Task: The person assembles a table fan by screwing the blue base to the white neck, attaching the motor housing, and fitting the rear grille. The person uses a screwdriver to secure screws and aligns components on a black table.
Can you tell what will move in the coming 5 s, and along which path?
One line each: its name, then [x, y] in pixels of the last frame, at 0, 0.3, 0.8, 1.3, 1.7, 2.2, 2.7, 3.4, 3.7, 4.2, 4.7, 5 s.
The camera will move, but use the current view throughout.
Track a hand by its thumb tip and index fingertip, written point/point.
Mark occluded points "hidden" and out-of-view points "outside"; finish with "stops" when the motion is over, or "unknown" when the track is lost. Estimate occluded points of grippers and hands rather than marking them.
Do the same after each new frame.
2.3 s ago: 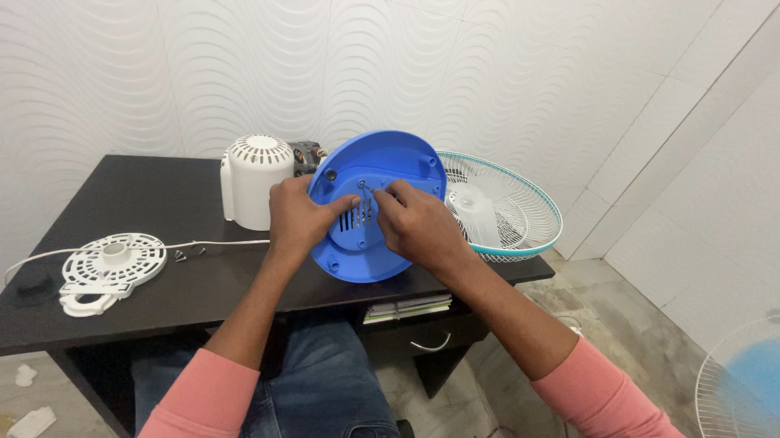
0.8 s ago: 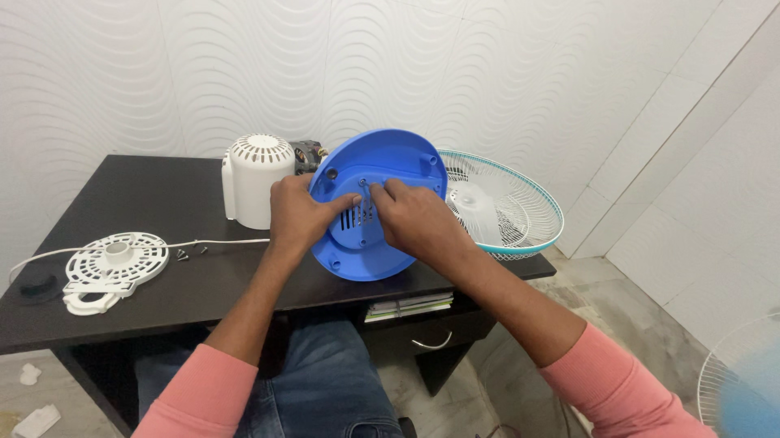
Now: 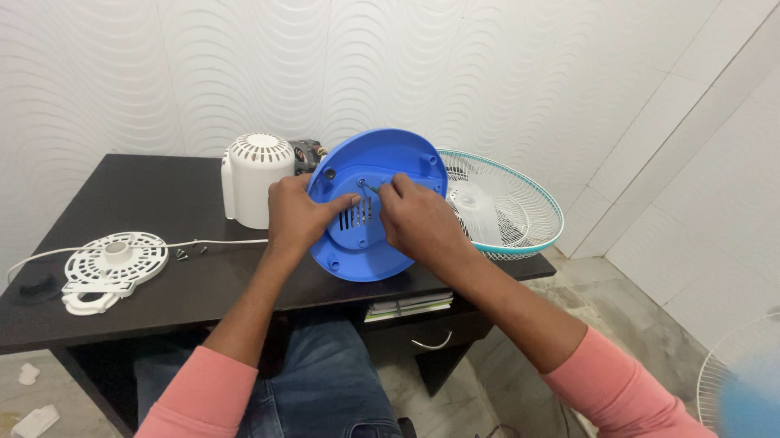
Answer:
right hand: [386, 209]/[388, 198] [395, 217]/[385, 187] [387, 211]/[380, 185] [373, 198]/[378, 206] [375, 197]/[373, 197] [381, 207]/[378, 192] [378, 199]/[378, 206] [378, 200]/[382, 198] [382, 214]/[378, 193] [373, 211]/[377, 205] [371, 198]/[372, 207] [379, 205]/[383, 199]

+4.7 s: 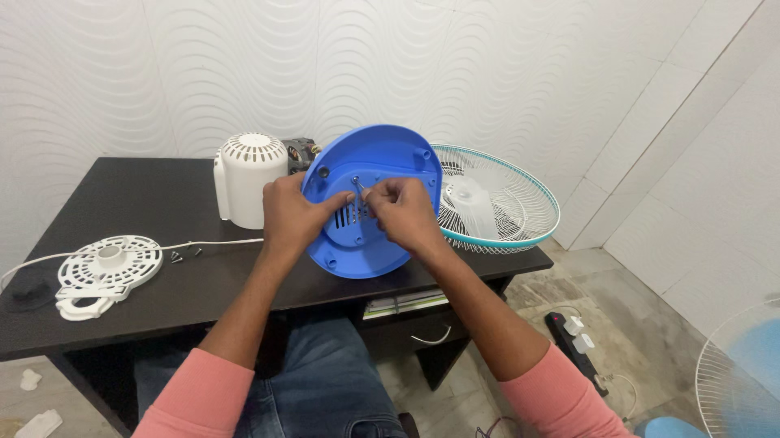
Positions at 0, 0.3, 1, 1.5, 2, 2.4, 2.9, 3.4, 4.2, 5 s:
blue round fan base: [370, 201] [370, 201] [369, 203] [369, 200] [372, 202] [372, 201] [364, 201] [358, 202] [358, 195] [334, 200]
green-handled screwdriver: [366, 195] [377, 197] [371, 194] [365, 195] [362, 198] [369, 214] [400, 219] [430, 237] [428, 231] [425, 232]
left hand: [350, 194]/[331, 187] [351, 194]/[329, 185] [351, 195]/[333, 189] [349, 192]/[332, 184] [348, 193]/[330, 190] [350, 194]/[330, 182] [341, 192]/[322, 178] [333, 199]/[312, 179] [333, 241]/[321, 230] [301, 236]/[294, 228]
right hand: [365, 193]/[366, 202] [373, 200]/[377, 194] [371, 197]/[369, 203] [361, 195]/[353, 201] [364, 199]/[353, 199] [365, 220]/[355, 212] [393, 220]/[392, 205] [410, 222]/[424, 237] [399, 226]/[424, 225] [396, 226]/[424, 224]

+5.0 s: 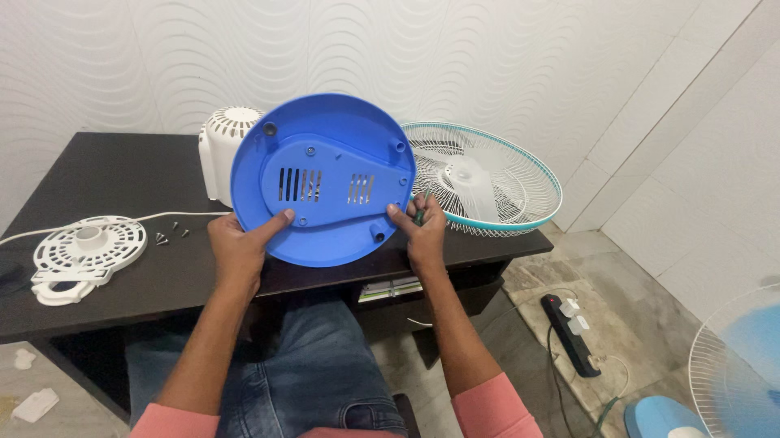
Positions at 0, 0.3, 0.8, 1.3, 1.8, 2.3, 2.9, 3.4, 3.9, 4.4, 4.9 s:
blue round fan base: [323, 179] [322, 178] [324, 178] [332, 170] [341, 171] [336, 173] [332, 171] [333, 172] [333, 173] [335, 174] [341, 176]
green-handled screwdriver: [418, 213] [418, 213] [419, 215] [425, 208] [171, 225] [151, 222] [146, 216] [149, 221] [146, 228] [147, 225] [158, 233]
left hand: [288, 217]/[281, 208] [301, 216]/[287, 200] [304, 215]/[287, 204] [305, 206]/[291, 202] [310, 211]/[277, 207] [308, 207]/[282, 188] [304, 206]/[293, 198] [303, 208]/[294, 201] [304, 208]/[297, 201] [305, 208]/[296, 206] [314, 214]/[278, 213]
right hand: [388, 207]/[417, 205] [391, 207]/[417, 208] [391, 206]/[415, 209] [413, 185]/[423, 210] [181, 239]/[177, 231] [175, 231]/[167, 227] [172, 226]/[164, 220] [174, 226]/[166, 221] [172, 235]/[162, 232] [171, 236]/[166, 229] [163, 241]/[171, 231]

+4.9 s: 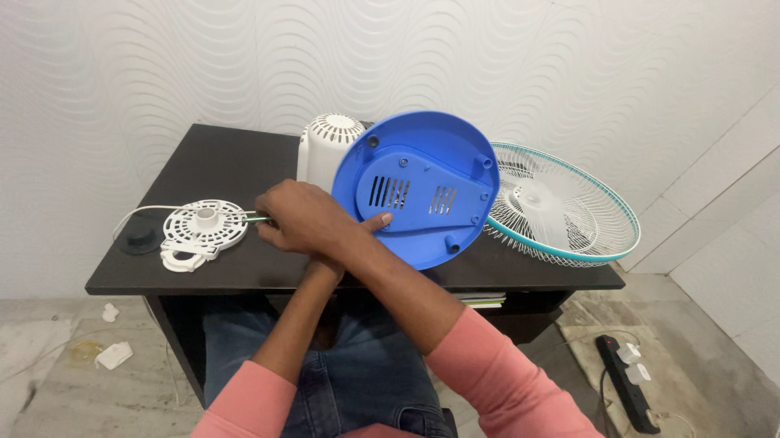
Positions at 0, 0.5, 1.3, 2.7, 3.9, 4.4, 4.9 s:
green-handled screwdriver: [263, 220] [460, 230] [478, 228] [491, 230] [489, 227] [500, 239] [488, 243]
small metal screw: [245, 220] [447, 212] [465, 211] [485, 205] [483, 201] [494, 221] [475, 222]
left hand: [388, 222]/[353, 217] [380, 220]/[368, 213] stops
right hand: [266, 228]/[272, 221] [438, 224]/[443, 221] [473, 228]/[474, 222] [477, 221]/[481, 220] [473, 221]/[481, 223] [490, 239]/[493, 222] [484, 246]/[487, 230]

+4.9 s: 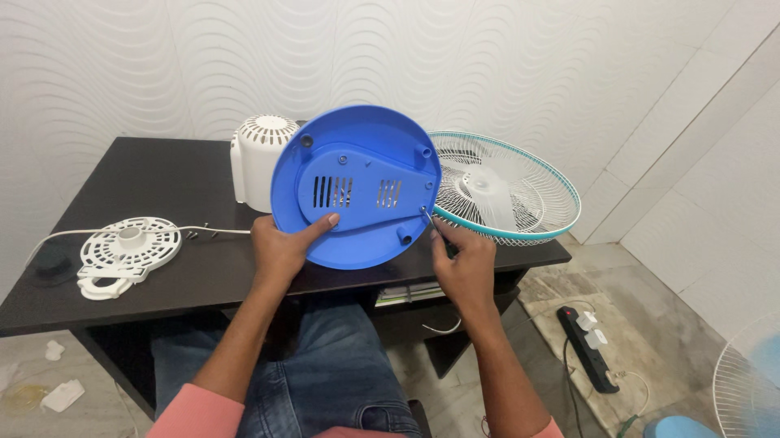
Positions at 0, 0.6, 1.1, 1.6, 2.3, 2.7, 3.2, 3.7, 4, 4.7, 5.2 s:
right hand: [435, 233]/[437, 216] [434, 231]/[435, 214] [434, 231]/[434, 224] [438, 223]/[447, 222] [440, 220]/[443, 224] [438, 220]/[446, 222] [445, 229]/[441, 222] [438, 228]/[440, 223] [436, 217]/[439, 223] [437, 224]/[438, 221] [438, 217]/[439, 222]

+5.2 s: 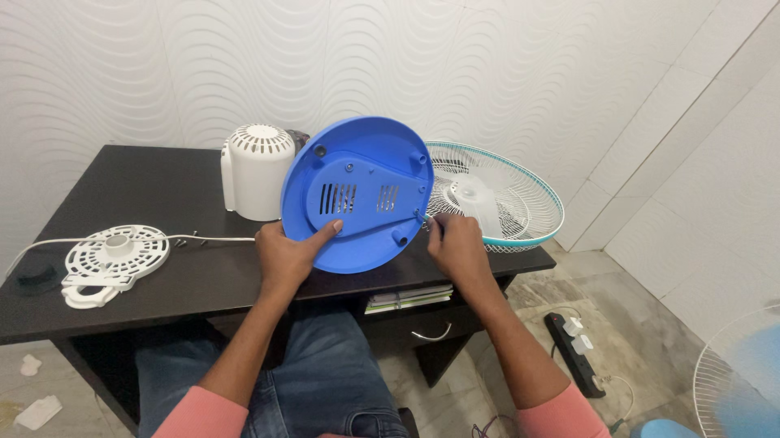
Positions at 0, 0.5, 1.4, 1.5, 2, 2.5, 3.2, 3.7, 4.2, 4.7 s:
left hand: [337, 225]/[319, 222] [336, 223]/[320, 221] [337, 225]/[321, 221] [338, 224]/[320, 218] [337, 225]/[320, 222] [338, 225]/[319, 221] [342, 222]/[244, 175] [410, 196]/[429, 165] [423, 178]/[425, 173] [403, 199]/[413, 180]
right hand: [431, 222]/[432, 227] [431, 227]/[437, 222] [426, 222]/[436, 226] [425, 226]/[438, 221] [432, 227]/[432, 223] [428, 222]/[430, 227] [414, 214]/[412, 210] [416, 213]/[415, 207] [412, 216]/[413, 209] [427, 226]/[431, 209]

